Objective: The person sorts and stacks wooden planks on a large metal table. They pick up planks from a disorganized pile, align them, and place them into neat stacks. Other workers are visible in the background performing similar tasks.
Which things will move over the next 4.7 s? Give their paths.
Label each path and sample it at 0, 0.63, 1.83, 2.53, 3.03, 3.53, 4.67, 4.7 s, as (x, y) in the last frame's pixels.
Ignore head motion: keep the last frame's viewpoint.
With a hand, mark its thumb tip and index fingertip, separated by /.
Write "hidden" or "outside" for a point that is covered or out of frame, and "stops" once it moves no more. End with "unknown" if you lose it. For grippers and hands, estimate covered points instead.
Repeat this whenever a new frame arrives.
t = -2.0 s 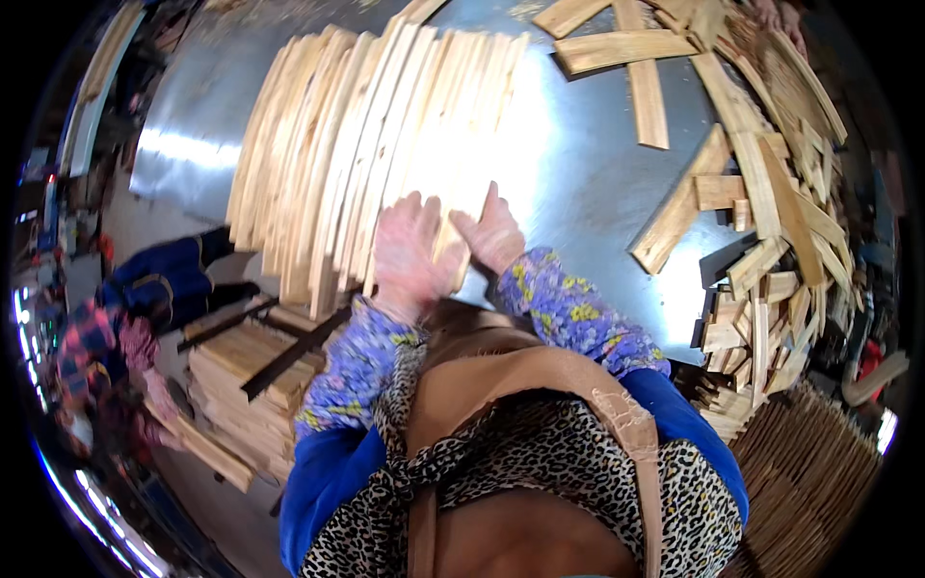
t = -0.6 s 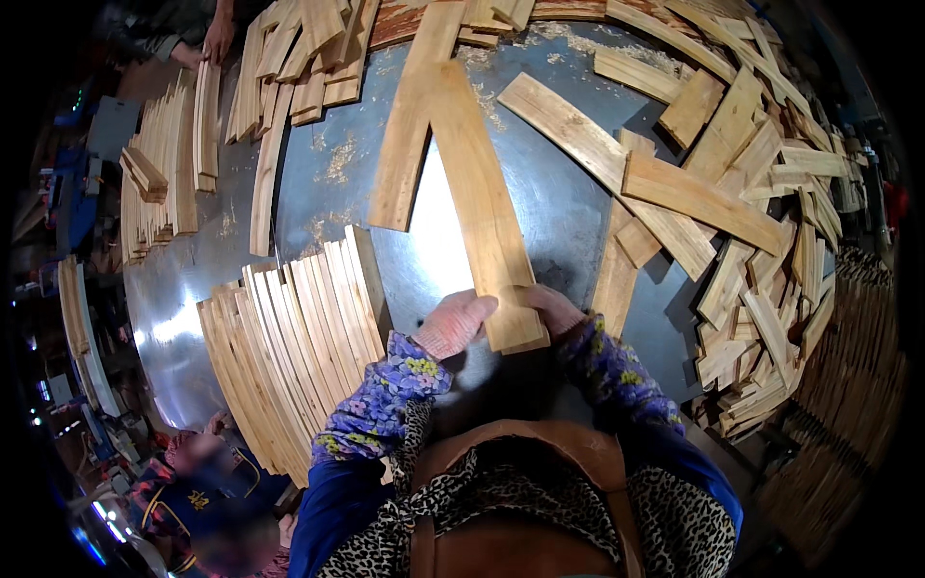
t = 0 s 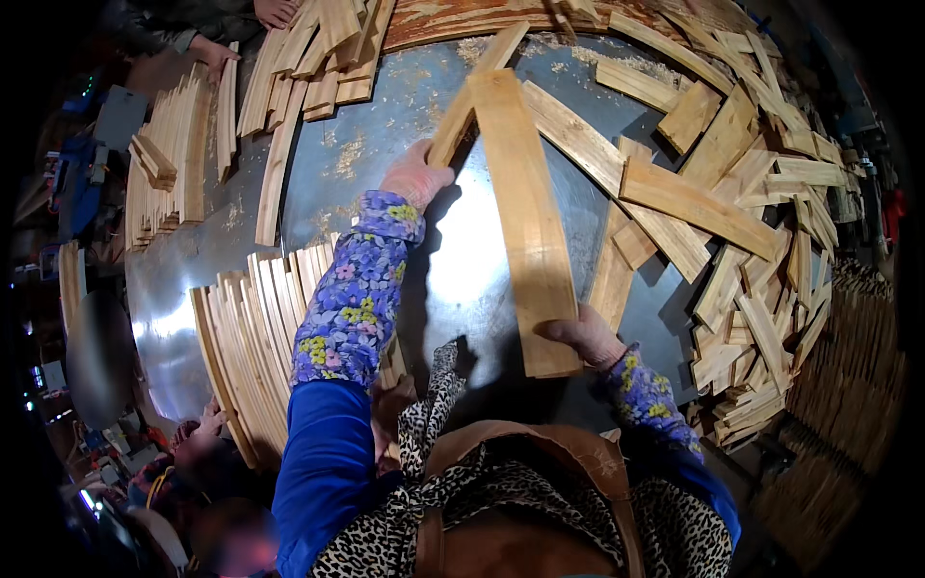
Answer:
pair of tan planks: (528, 220) (512, 293) stops
tan wooden plank: (462, 108) (373, 323) (371, 344) (371, 344) (371, 344) hidden hidden hidden
knotted wooden plank: hidden hidden (595, 262) (534, 284) (396, 342) (382, 355) stops
golden wooden plank: (698, 207) (698, 207) (698, 207) (655, 246) (587, 305) (438, 245) (509, 309) (509, 309)
light brown knotted plank: (614, 260) (614, 260) (614, 260) (614, 260) (614, 260) (614, 260) (668, 281) (668, 283)
left hand: (449, 174)/(432, 146) (378, 388)/(388, 341) (577, 334)/(558, 315) (540, 362)/(524, 347) (389, 420)/(374, 407) (445, 349)/(432, 335) (536, 388)/(510, 362) (541, 391)/(516, 363)
right hand: (545, 328)/(536, 310) (521, 388)/(537, 342) (630, 347)/(613, 330) (683, 270)/(647, 274) (628, 327)/(573, 326) (529, 283)/(513, 262) (642, 364)/(680, 333) (642, 365)/(680, 334)

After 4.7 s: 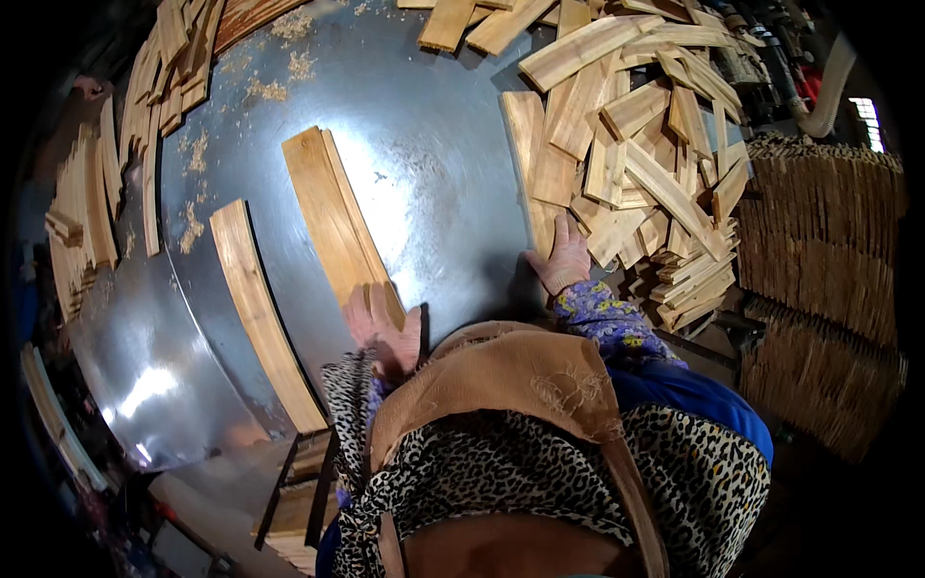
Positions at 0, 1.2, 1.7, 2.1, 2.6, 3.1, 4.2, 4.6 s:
light brown knotted plank: (529, 166) (404, 308) (329, 240) (325, 237) (332, 260) (332, 260) hidden hidden
orange-tan plank: hidden outside (511, 28) (502, 23) (465, 143) (349, 229) (288, 208) (288, 208)
pale wooden plank: hidden hidden outside outside (522, 35) (417, 101) (335, 255) (337, 253)
knotted wooden plank: hidden hidden hidden hidden hidden (396, 37) (390, 56) (410, 157)
left hand: (412, 306)/(375, 283) (433, 411)/(406, 400) (406, 324)/(349, 321) (399, 314)/(349, 309) (467, 218)/(462, 207) (425, 352)/(401, 343) (412, 249)/(369, 235) (432, 204)/(429, 195)
right hand: (529, 257)/(561, 214) (428, 9)/outside (514, 76)/(524, 43) (501, 93)/(517, 65) (528, 136)/(538, 98) (458, 163)/(471, 110) (417, 105)/(431, 75) (434, 54)/(434, 77)

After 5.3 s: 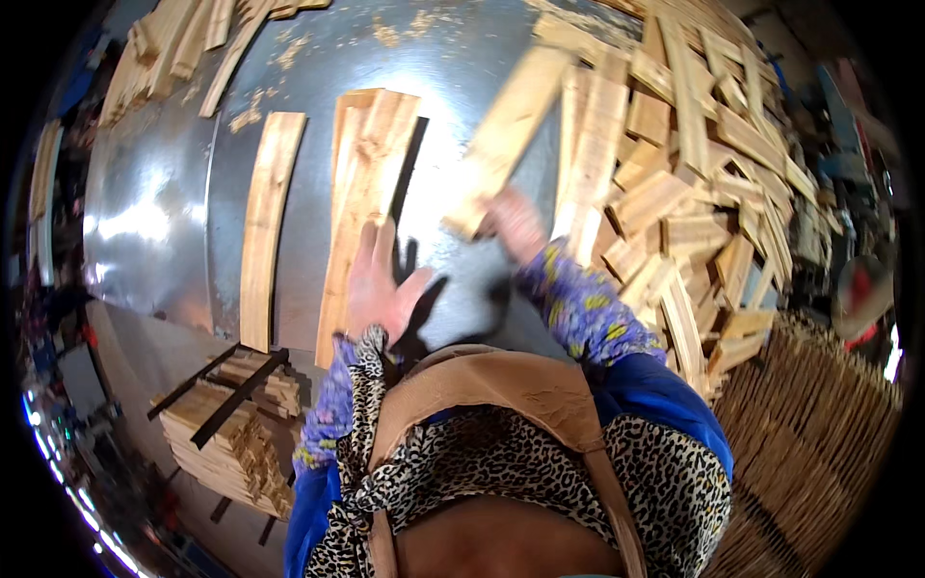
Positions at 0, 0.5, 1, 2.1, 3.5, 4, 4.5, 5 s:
pale plank with dark band: (507, 139) (367, 210) (360, 224) hidden hidden hidden hidden hidden
pale wooden plank: (596, 152) (601, 127) (468, 200) (378, 218) hidden hidden hidden hidden
cream wooden plank: (569, 144) (569, 144) (575, 166) (347, 217) (384, 224) stops
long pale plank: hidden (697, 145) (697, 145) (697, 145) (197, 156) (171, 180) (262, 262) (234, 240)
reddish wooden plank: hidden hidden hidden hidden (537, 182) (504, 198) stops
left hand: (430, 275)/(380, 222) (367, 307)/(337, 260) (435, 284)/(421, 254) (347, 315)/(312, 274) (257, 215)/(217, 201) (223, 223)/(211, 224) (280, 218)/(293, 214) (454, 190)/(443, 170)
right hand: (473, 194)/(470, 191) (559, 181)/(599, 149) (544, 205)/(586, 179) (624, 151)/(600, 154) (515, 244)/(519, 250) (493, 258)/(508, 273) (517, 283)/(527, 292) (664, 249)/(686, 234)

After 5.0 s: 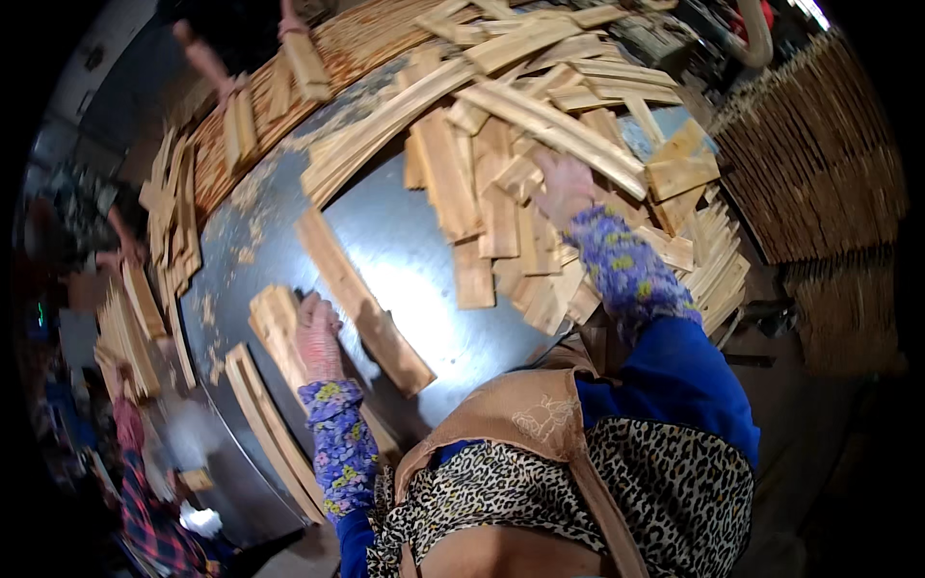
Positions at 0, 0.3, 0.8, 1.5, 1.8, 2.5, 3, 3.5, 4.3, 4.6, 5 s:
reddish wooden plank: (363, 301) (363, 301) (363, 301) (334, 308) (342, 307) hidden hidden hidden hidden hidden hidden
pale streaked plank: (447, 173) (380, 241) (351, 281) (246, 389) (253, 369) hidden hidden hidden hidden hidden hidden
left hand: (308, 315)/(304, 307) (406, 278)/(412, 276) (353, 317)/(344, 311) (300, 413)/(266, 402) (283, 413)/(257, 406) (305, 408)/(273, 403) (299, 395)/(286, 390) (308, 401)/(292, 407) (283, 418)/(280, 400) (293, 422)/(264, 416) (282, 430)/(250, 424)
right hand: (520, 208)/(525, 177) (492, 231)/(500, 207) (607, 216)/(614, 196) (328, 335)/(328, 284) (330, 337)/(337, 292) (322, 402)/(332, 346) (307, 356)/(312, 356) (334, 379)/(335, 343) (329, 395)/(340, 341) stops

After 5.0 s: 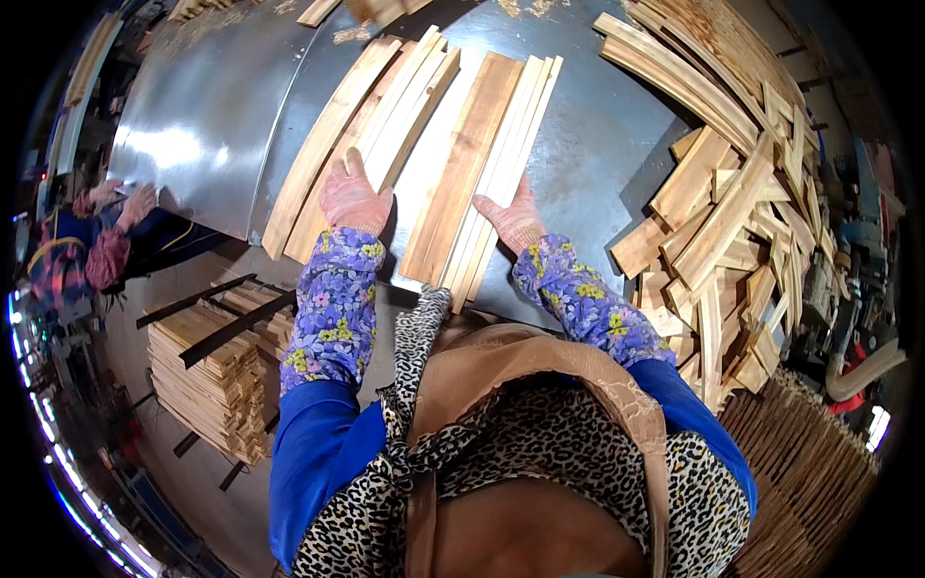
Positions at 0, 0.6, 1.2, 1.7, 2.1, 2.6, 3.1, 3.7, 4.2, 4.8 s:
stack of pale planks: (465, 166) (441, 157) (370, 152) stops
tan wooden plank: hidden hidden (703, 165) (612, 188) (409, 157) (433, 161) (433, 161) (433, 161) hidden hidden
yellowish wooden plank: hidden hidden (730, 201) (757, 190) (713, 166) (597, 150) (571, 162) (567, 134) (460, 147) (429, 161)
brown wooden plank: hidden hidden (730, 236) (730, 236) (730, 236) (686, 154) (586, 154) (505, 166) (476, 109) hidden
long tan plank: hidden hidden hidden (809, 186) (809, 186) (809, 186) (686, 120) (663, 113) (663, 113) (673, 110)
left hand: (380, 186)/(350, 151) (463, 229)/(429, 207) (478, 223)/(466, 179) (571, 200)/(561, 201) (379, 239)/(357, 220) (598, 218)/(585, 172) (530, 176)/(527, 184) (481, 176)/(460, 157) (475, 199)/(465, 166) (679, 139)/(656, 109)
right hand: (473, 202)/(511, 171) (447, 199)/(476, 166) (694, 220)/(721, 213) (722, 200)/(706, 191) (709, 157)/(703, 163) (605, 202)/(618, 190) (646, 116)/(657, 117) (560, 209)/(591, 180) (463, 228)/(467, 217) (753, 172)/(754, 203)

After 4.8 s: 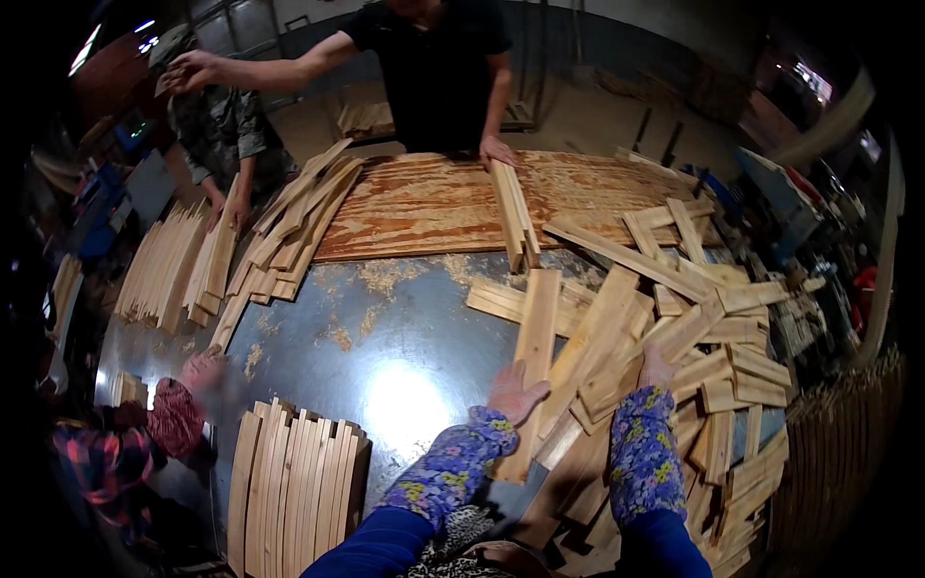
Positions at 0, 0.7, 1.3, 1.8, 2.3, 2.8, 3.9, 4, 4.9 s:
long tan plank: (530, 368) (476, 472) (364, 511) (364, 511) hidden hidden hidden hidden hidden
small bunch of planks: (650, 357) (550, 464) (440, 512) (362, 521) (339, 486) (331, 497) hidden hidden hidden
golden brown plank: hidden hidden (482, 482) (482, 482) (482, 482) (482, 482) (397, 520) (381, 523) (333, 506)
cream wooden plank: hidden hidden (535, 472) (535, 472) (510, 437) (501, 451) (331, 545) (322, 542) (253, 493)
left hand: (549, 392)/(522, 368) (485, 514)/(472, 500) (423, 569)/(396, 531) outside/(381, 561) (390, 560)/(380, 544) (456, 524)/(426, 495) (333, 576)/(362, 557) (315, 568)/(322, 547) (269, 558)/(231, 524)
right hand: (649, 345)/(669, 364) (545, 476)/(564, 456) (445, 529)/(464, 509) (387, 549)/(407, 523) (491, 471)/(515, 437) (495, 435)/(513, 409) (406, 516)/(402, 488) (391, 519)/(386, 494) (387, 434)/(369, 401)

